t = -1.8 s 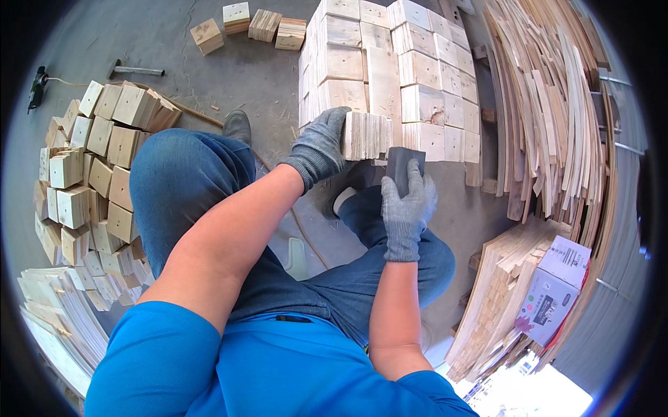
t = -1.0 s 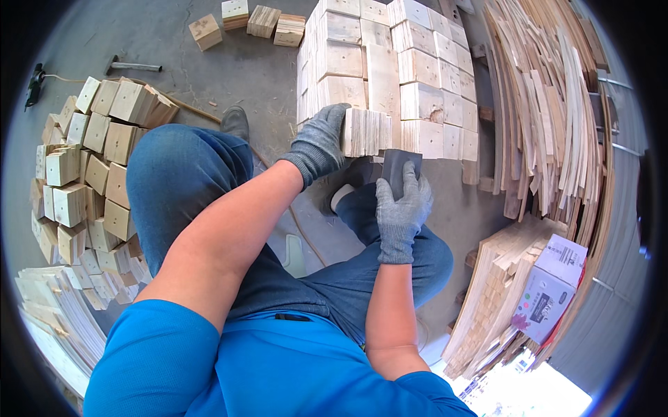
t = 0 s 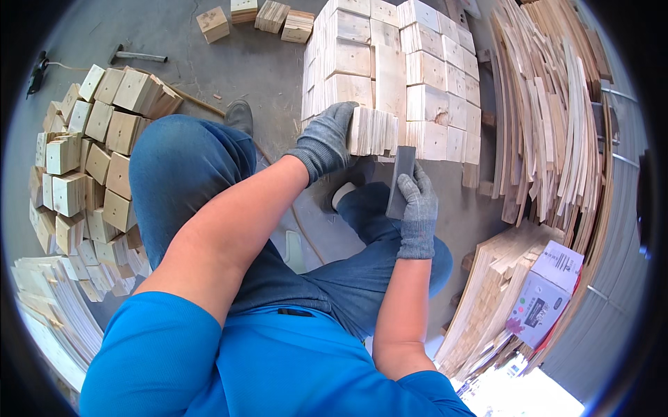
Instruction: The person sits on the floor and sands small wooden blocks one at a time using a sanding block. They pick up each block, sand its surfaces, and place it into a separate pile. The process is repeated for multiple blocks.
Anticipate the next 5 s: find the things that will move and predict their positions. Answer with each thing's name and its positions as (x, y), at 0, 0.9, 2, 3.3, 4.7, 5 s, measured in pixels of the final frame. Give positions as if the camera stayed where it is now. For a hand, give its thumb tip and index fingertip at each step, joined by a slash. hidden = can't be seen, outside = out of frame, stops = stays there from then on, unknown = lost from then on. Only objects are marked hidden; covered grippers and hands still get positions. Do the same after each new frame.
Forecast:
dark gray sanding block: (401, 181) (405, 185) (443, 175) (428, 174) (399, 99) (391, 162)
layered plywood block: (373, 132) (371, 130) (360, 127) (358, 126) (364, 129) (368, 129)
left hand: (359, 148)/(355, 105) (357, 145)/(354, 104) (347, 152)/(347, 97) (345, 154)/(343, 92) (355, 151)/(354, 103) (356, 148)/(351, 104)
right hand: (402, 175)/(413, 161) (414, 174)/(413, 163) (450, 172)/(453, 156) (429, 171)/(440, 154) (386, 111)/(410, 94) (374, 172)/(403, 153)

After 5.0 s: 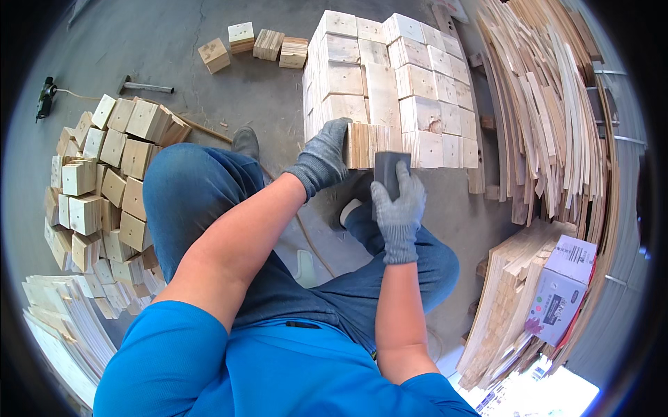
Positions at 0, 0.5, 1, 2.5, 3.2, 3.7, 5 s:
dark gray sanding block: (390, 174) (389, 108) (387, 173) (366, 179) (369, 176) (360, 100) (385, 180)
layered plywood block: (366, 145) (363, 144) (370, 144) (370, 144) (370, 142) (353, 152) (369, 147)
right hand: (375, 185)/(401, 164) (379, 122)/(401, 102) (372, 183)/(395, 159) (352, 192)/(374, 163) (354, 189)/(379, 160) (351, 119)/(372, 93) (370, 192)/(394, 168)

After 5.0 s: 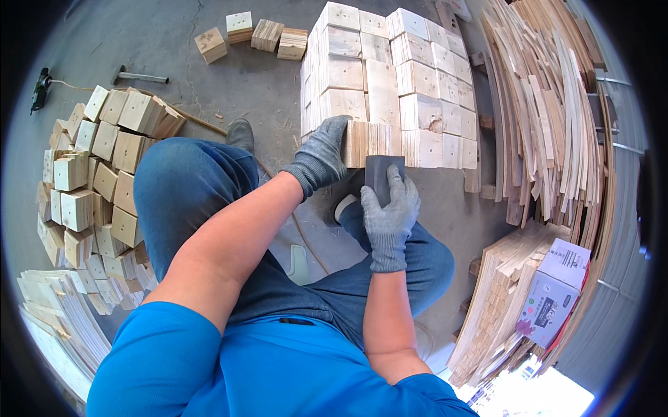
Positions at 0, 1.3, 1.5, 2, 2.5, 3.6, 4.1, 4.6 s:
dark gray sanding block: (383, 178) (401, 110) (396, 153) (390, 118) (370, 118) (415, 143) (435, 190) (434, 185)
right hand: (367, 190)/(393, 166) (389, 123)/(412, 108) (381, 164)/(407, 145) (378, 135)/(400, 113) (365, 120)/(369, 94) (409, 140)/(417, 121) (433, 187)/(444, 168) (428, 185)/(445, 168)

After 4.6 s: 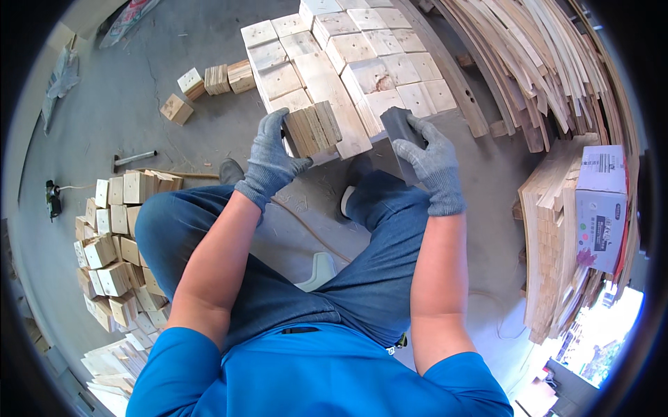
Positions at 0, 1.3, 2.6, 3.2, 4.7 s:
dark gray sanding block: (405, 143) (382, 147) (350, 162) (354, 120) (342, 122)
left hand: (307, 159)/(285, 110) (316, 161)/(280, 118) (319, 153)/(292, 114) stops
right hand: (396, 145)/(411, 120) (373, 152)/(389, 124) (339, 179)/(355, 147) (341, 140)/(357, 110) (336, 142)/(349, 109)

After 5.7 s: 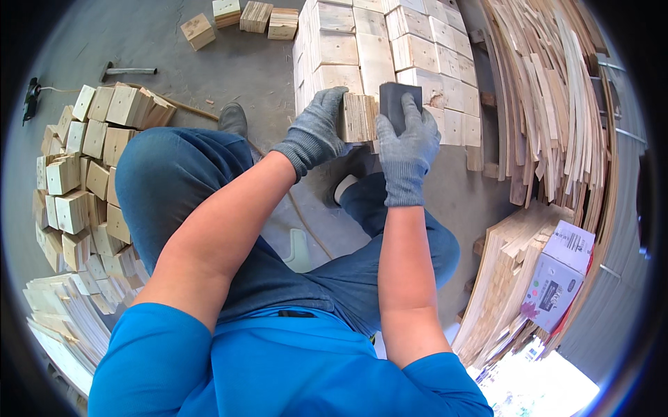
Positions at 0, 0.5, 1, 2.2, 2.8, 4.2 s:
dark gray sanding block: (398, 106) (388, 146) (390, 140) (391, 157) (387, 140) (393, 110)
right hand: (378, 122)/(405, 99) (372, 159)/(398, 134) (372, 154)/(398, 128) (371, 170)/(398, 147) (369, 154)/(396, 130) (377, 125)/(402, 101)

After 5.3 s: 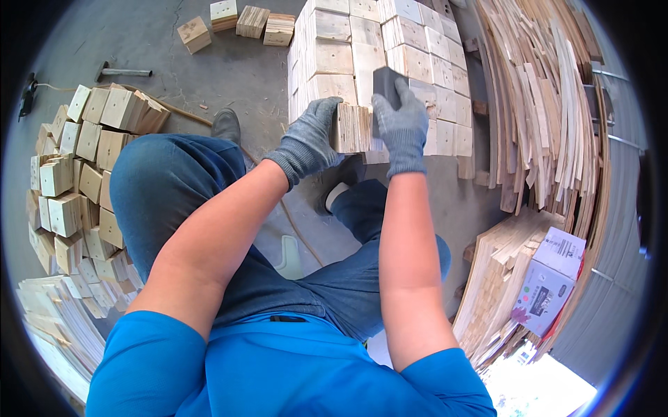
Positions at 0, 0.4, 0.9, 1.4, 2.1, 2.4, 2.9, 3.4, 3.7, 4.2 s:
dark gray sanding block: (388, 90) (375, 165) (362, 108) (355, 126) (352, 173) (356, 174) (378, 90) (412, 151) (401, 193) (411, 216)
layered plywood block: (355, 128) (359, 126) (340, 129) (335, 129) (356, 127) (356, 128) (352, 129) (360, 138) (349, 174) (338, 229)
left hand: (346, 147)/(340, 100) (346, 147)/(337, 98) (346, 148)/(336, 98) (345, 148)/(338, 102) (347, 147)/(339, 100) (346, 148)/(338, 101) (346, 148)/(338, 101) (347, 155)/(347, 105) (321, 185)/(350, 133) (303, 235)/(337, 194)
right hand: (375, 101)/(398, 86) (357, 178)/(386, 152) (346, 126)/(372, 99) (342, 144)/(364, 114) (335, 191)/(359, 163) (341, 196)/(365, 166) (365, 107)/(387, 84) (398, 162)/(425, 137) (380, 216)/(414, 181) (391, 239)/(426, 204)

